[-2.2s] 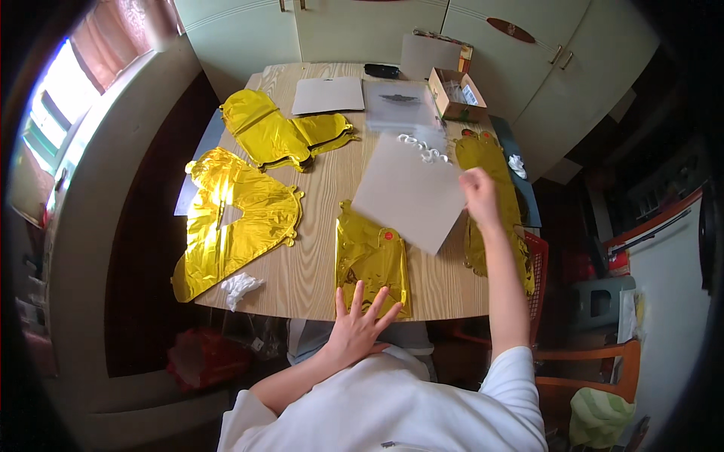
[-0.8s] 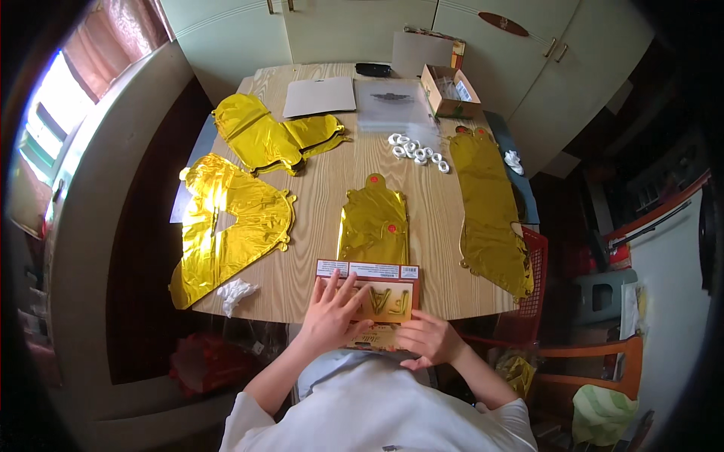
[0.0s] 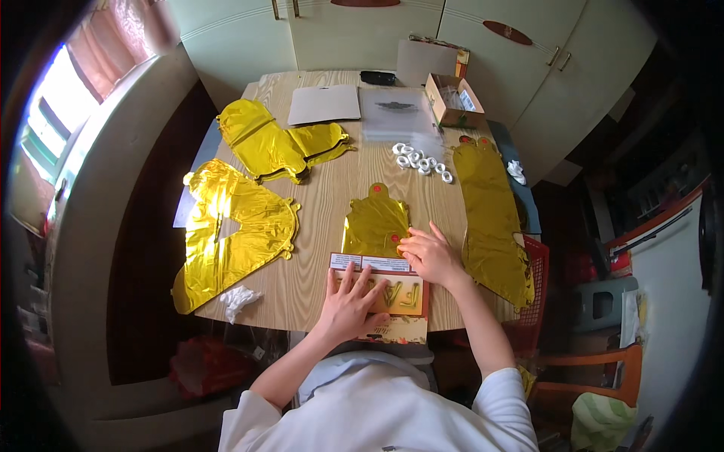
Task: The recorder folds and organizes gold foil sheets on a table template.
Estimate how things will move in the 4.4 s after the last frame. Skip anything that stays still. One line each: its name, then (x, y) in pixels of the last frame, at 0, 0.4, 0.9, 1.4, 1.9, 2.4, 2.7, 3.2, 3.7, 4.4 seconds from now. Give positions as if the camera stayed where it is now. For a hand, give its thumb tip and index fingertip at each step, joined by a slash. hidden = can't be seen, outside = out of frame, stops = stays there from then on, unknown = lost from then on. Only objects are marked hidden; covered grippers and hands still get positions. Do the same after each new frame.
folded gold foil balloon: (377, 229) (377, 229) (376, 225) (376, 223) (376, 225) (377, 223) (374, 236) (370, 261) (374, 243) (387, 240)
right hand: (406, 252)/(402, 249) (405, 250)/(402, 249) (397, 219)/(410, 191) (395, 234)/(397, 215) (397, 234)/(402, 227) (394, 235)/(391, 230) (400, 248)/(396, 241) (402, 271)/(398, 269) (399, 279)/(397, 277) (400, 283)/(398, 280)

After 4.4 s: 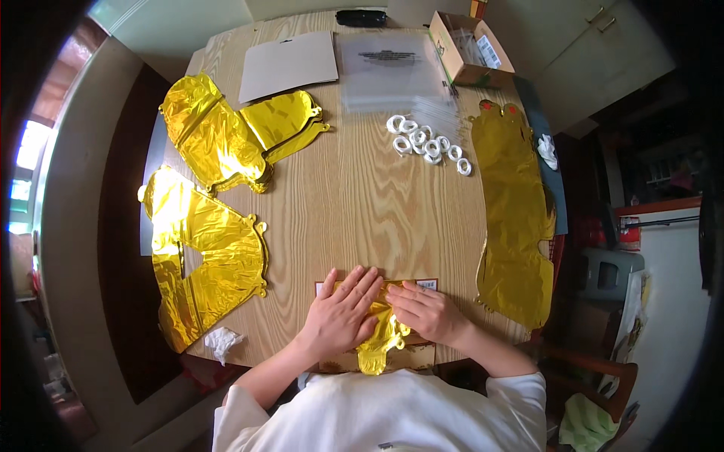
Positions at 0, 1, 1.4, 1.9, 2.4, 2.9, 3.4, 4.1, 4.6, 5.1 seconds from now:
left hand: (375, 320)/(377, 279) (384, 338)/(370, 290) (359, 324)/(344, 280) (351, 320)/(333, 270) (388, 300)/(407, 267) (383, 299)/(407, 271) (385, 296)/(409, 268) stops
right hand: (400, 313)/(398, 307) (386, 328)/(396, 284) (399, 332)/(406, 282) unknown

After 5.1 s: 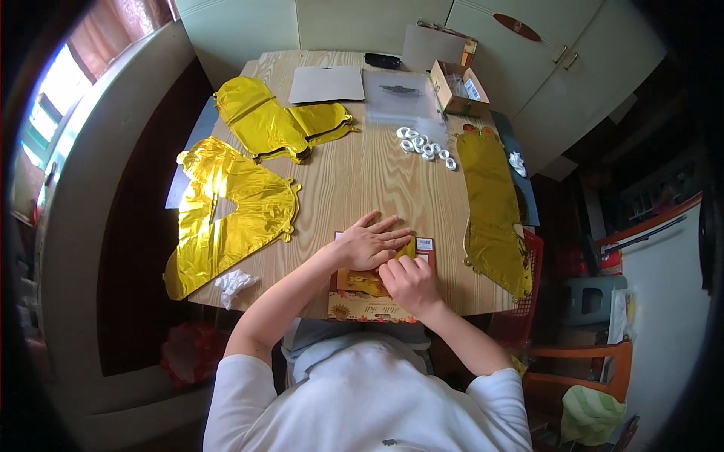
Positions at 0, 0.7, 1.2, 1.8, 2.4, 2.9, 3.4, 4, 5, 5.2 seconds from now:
printed FALL cardboard card: (382, 278) (382, 278) (382, 278) (382, 278) (380, 283) (379, 284) (381, 283) (381, 283) (485, 327) (481, 263)
left hand: (389, 254)/(408, 237) (392, 254)/(409, 237) (392, 254)/(408, 237) (392, 262)/(411, 241) (390, 287)/(402, 250) (392, 291)/(391, 243) (382, 295)/(359, 242) (380, 292)/(386, 251) (379, 284)/(394, 260) (379, 286)/(393, 261)
right hand: (388, 273)/(393, 275) (379, 278)/(388, 273) (377, 275)/(381, 278) (380, 324)/(384, 300) (387, 312)/(387, 291) (393, 284)/(401, 252) (397, 304)/(404, 253) (395, 292)/(405, 247) (524, 346)/(528, 345) (500, 302)/(501, 302)

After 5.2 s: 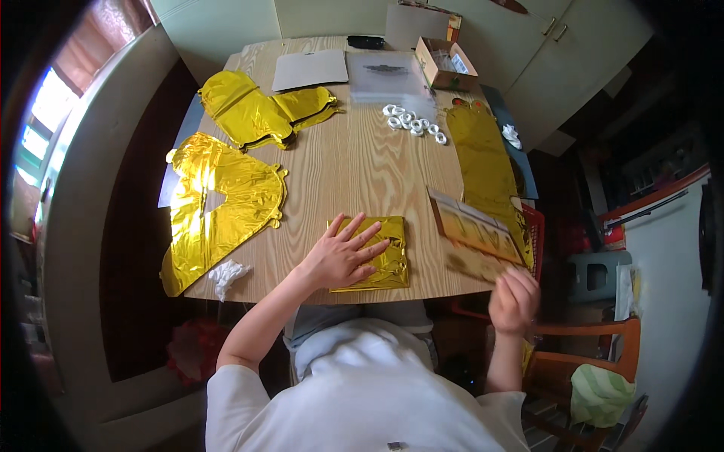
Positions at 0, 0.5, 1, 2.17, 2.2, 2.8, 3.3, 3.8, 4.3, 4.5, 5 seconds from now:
printed FALL cardboard card: (477, 237) (446, 206) stops
left hand: (374, 268)/(388, 241) (377, 273)/(388, 242) (380, 281)/(388, 244) (385, 290)/(364, 242) stops
right hand: (500, 279)/(501, 279) (424, 241)/(424, 228) (384, 259)/(387, 216) (373, 261)/(376, 226) (373, 262)/(376, 226) (370, 263)/(376, 224) (369, 264)/(377, 226) (368, 265)/(375, 228) (385, 253)/(394, 222) (384, 256)/(397, 218) (378, 266)/(393, 224)

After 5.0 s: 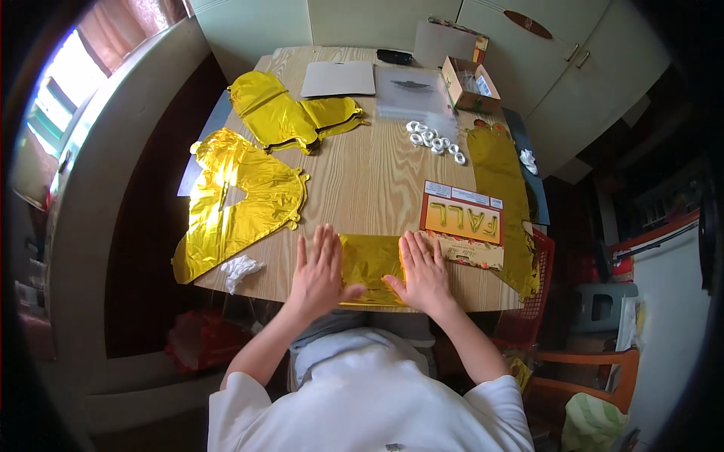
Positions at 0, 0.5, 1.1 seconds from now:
printed FALL cardboard card: (462, 224) (462, 224) (423, 270)
folded gold foil balloon: (371, 270) (365, 285) (287, 265)
left hand: (363, 288)/(334, 235) (361, 316)/(373, 291) (256, 278)/(272, 266)
right hand: (387, 276)/(405, 237) (409, 280)/(433, 235) (430, 305)/(427, 296)

